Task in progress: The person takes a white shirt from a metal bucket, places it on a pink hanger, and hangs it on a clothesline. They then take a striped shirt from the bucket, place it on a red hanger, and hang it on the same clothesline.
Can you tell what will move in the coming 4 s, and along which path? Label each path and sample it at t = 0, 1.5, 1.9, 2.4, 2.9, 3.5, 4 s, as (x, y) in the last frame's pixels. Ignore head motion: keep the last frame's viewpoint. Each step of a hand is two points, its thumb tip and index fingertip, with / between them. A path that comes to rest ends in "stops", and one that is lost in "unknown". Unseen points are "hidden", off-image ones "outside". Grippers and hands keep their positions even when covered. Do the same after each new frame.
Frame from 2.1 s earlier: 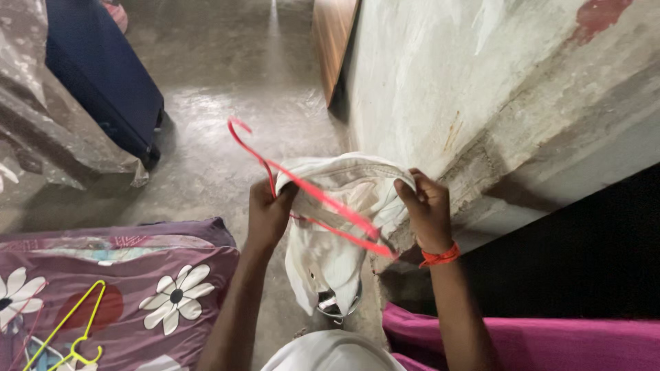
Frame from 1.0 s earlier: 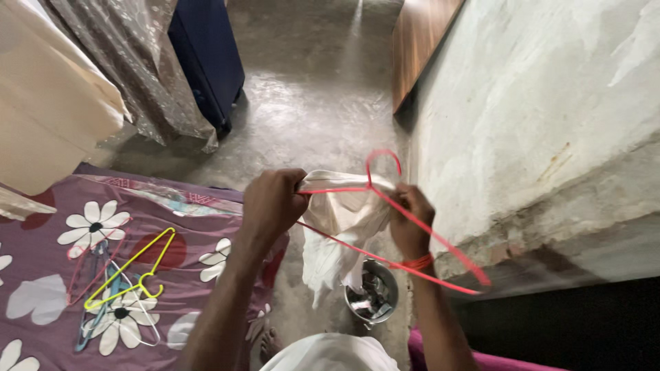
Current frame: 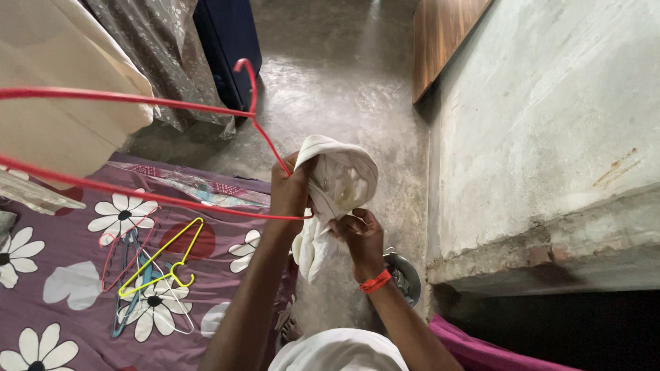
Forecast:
white striped shirt: (332, 196) (353, 237) (357, 210) (349, 217) (351, 228) (353, 224) (350, 221)
red wire hanger: (196, 149) (382, 155) (392, 162) (357, 155) (340, 156) (342, 162) (355, 156)
left hand: (312, 152)/(323, 162) (358, 213)/(351, 204) (362, 214)/(352, 207) (347, 214)/(343, 203) (349, 216)/(344, 202) (351, 219)/(348, 205) (350, 213)/(348, 201)
right hand: (336, 224)/(346, 214) (370, 215)/(375, 216) (370, 218)/(383, 224) (363, 224)/(367, 222) (363, 225)/(368, 225) (364, 226)/(367, 220) (369, 222)/(375, 219)

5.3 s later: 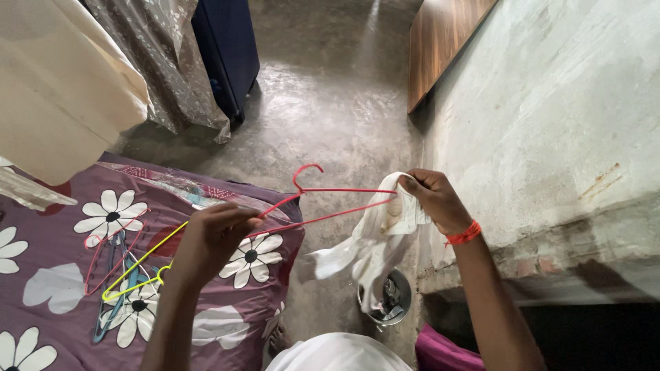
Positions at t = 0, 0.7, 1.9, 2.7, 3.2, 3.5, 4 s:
white striped shirt: (379, 235) (372, 230) (355, 233) (339, 235) (362, 233) (383, 217) (365, 226)
red wire hanger: (315, 201) (359, 210) (328, 200) (343, 213) (361, 199) (385, 183) (393, 193)
left hand: (258, 224)/(260, 216) (324, 232)/(324, 231) (280, 225)/(279, 219) (319, 235)/(315, 235) (284, 202)/(298, 204) (352, 234)/(338, 204) (316, 188)/(323, 194)
right hand: (401, 180)/(394, 188) (388, 186)/(381, 191) (360, 175)/(362, 179) (350, 219)/(355, 205) (385, 189)/(392, 186) (420, 168)/(424, 171) (425, 184)/(430, 181)

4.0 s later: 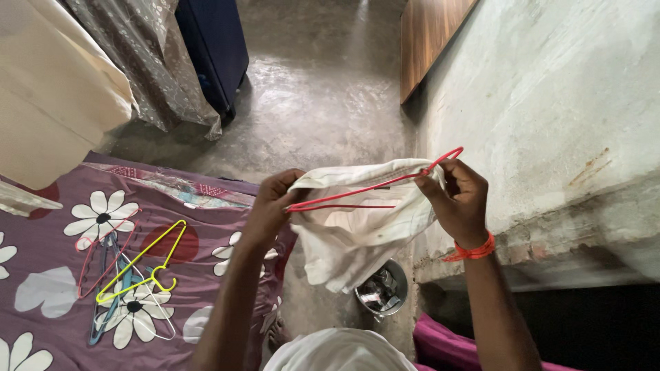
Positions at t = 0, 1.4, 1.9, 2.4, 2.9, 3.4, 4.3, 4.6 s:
white striped shirt: (359, 222) (369, 215) (376, 209) (392, 214) (388, 228) (371, 211) (372, 211) (364, 215)
red wire hanger: (387, 188) (439, 180) (461, 174) (474, 164) (429, 177) (399, 158) stops
left hand: (309, 183)/(316, 189) (360, 225)/(360, 214) (310, 169)/(310, 154) (323, 178)/(331, 172) (364, 187)/(364, 173) (323, 166)/(304, 177) (295, 174)/(293, 162) (293, 164)/(293, 161)
right hand: (418, 178)/(423, 175) (430, 184)/(438, 177) (449, 180)/(460, 175) (465, 175)/(477, 171) (424, 185)/(433, 180) (434, 177)/(439, 169) (454, 156)/(444, 161) (445, 146)/(444, 154)

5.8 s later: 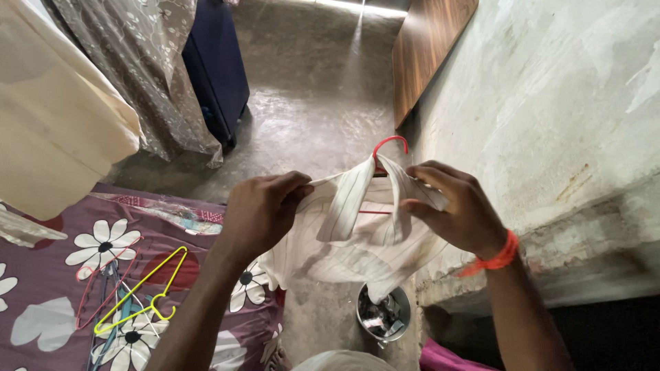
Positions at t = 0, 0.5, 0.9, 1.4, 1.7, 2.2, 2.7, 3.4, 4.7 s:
white striped shirt: (361, 232) (352, 230) (346, 222) (344, 212) (338, 216) (326, 190) (323, 164) (340, 169) (342, 170)
red wire hanger: (378, 182) (362, 170) (342, 161) (340, 155) (336, 151) (315, 117) (321, 82) (348, 87) (353, 86)
left hand: (308, 192)/(308, 185) (294, 190)/(295, 184) (270, 182)/(271, 176) (264, 180)/(264, 171) (262, 174)/(260, 166) (249, 157)/(249, 159) (251, 126)/(255, 128) (268, 129)/(273, 133) (274, 134)/(279, 141)
right hand: (401, 197)/(406, 176) (429, 151)/(430, 142) (438, 201)/(450, 189) (459, 183)/(471, 177) (426, 197)/(434, 200) (338, 194)/(358, 189) (336, 184)/(346, 178) (320, 191)/(326, 179) (335, 188)/(340, 174)

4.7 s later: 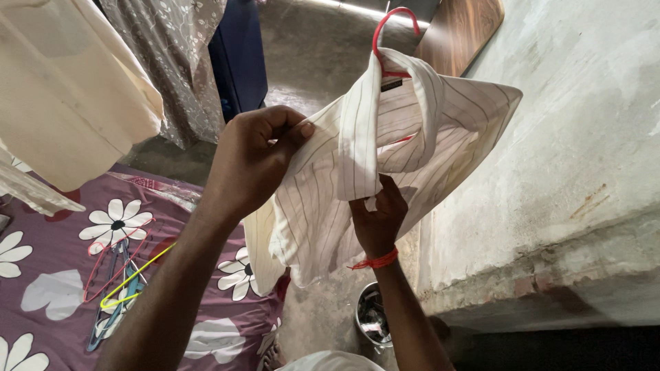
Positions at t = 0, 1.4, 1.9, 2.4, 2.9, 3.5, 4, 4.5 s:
white striped shirt: (366, 170) (365, 178) (375, 199) (393, 207) (399, 204) (382, 213) (403, 201) (391, 219)
red wire hanger: (390, 88) (385, 95) (406, 119) (422, 139) (427, 133) (450, 141) (471, 115) (451, 148)
left hand: (308, 128)/(310, 135) (308, 131)/(312, 138) (330, 143)/(329, 147) (345, 161)/(345, 165) (347, 154)/(346, 154) (317, 159)/(314, 138) (315, 143)/(320, 114) (359, 149)/(348, 152)
right hand: (354, 188)/(360, 175) (387, 223)/(392, 219) (400, 224)/(410, 228) (398, 232)/(403, 228) (405, 241)/(414, 236) (501, 155)/(496, 152) (526, 129)/(532, 123) (518, 127)/(510, 131)

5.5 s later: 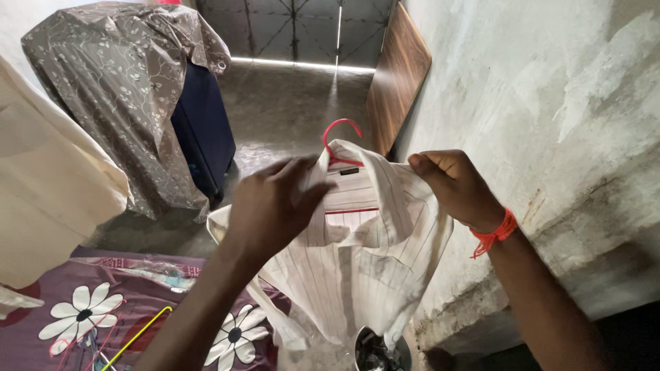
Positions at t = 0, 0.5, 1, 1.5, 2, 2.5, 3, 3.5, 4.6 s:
white striped shirt: (349, 247) (349, 248) (325, 243) (308, 238) (298, 228) (298, 232) (234, 230) (195, 208) (120, 187)
red wire hanger: (343, 173) (355, 179) (326, 158) (313, 157) (316, 150) (301, 150) (257, 150) (205, 114) (48, 76)
left hand: (333, 188)/(318, 159) (334, 179)/(332, 144) (266, 175)/(265, 167) (255, 175)/(253, 165) (240, 187)/(229, 169) (200, 209)/(198, 203) (127, 201)/(125, 196) (51, 194)/(54, 190) outside
right hand: (413, 158)/(407, 183) (426, 166)/(415, 187) (425, 199)/(415, 176) (411, 188)/(408, 167) (396, 153)/(389, 147) (377, 151)/(371, 143) (326, 161)/(335, 158) (307, 131)/(305, 120) (168, 60)/(170, 57)

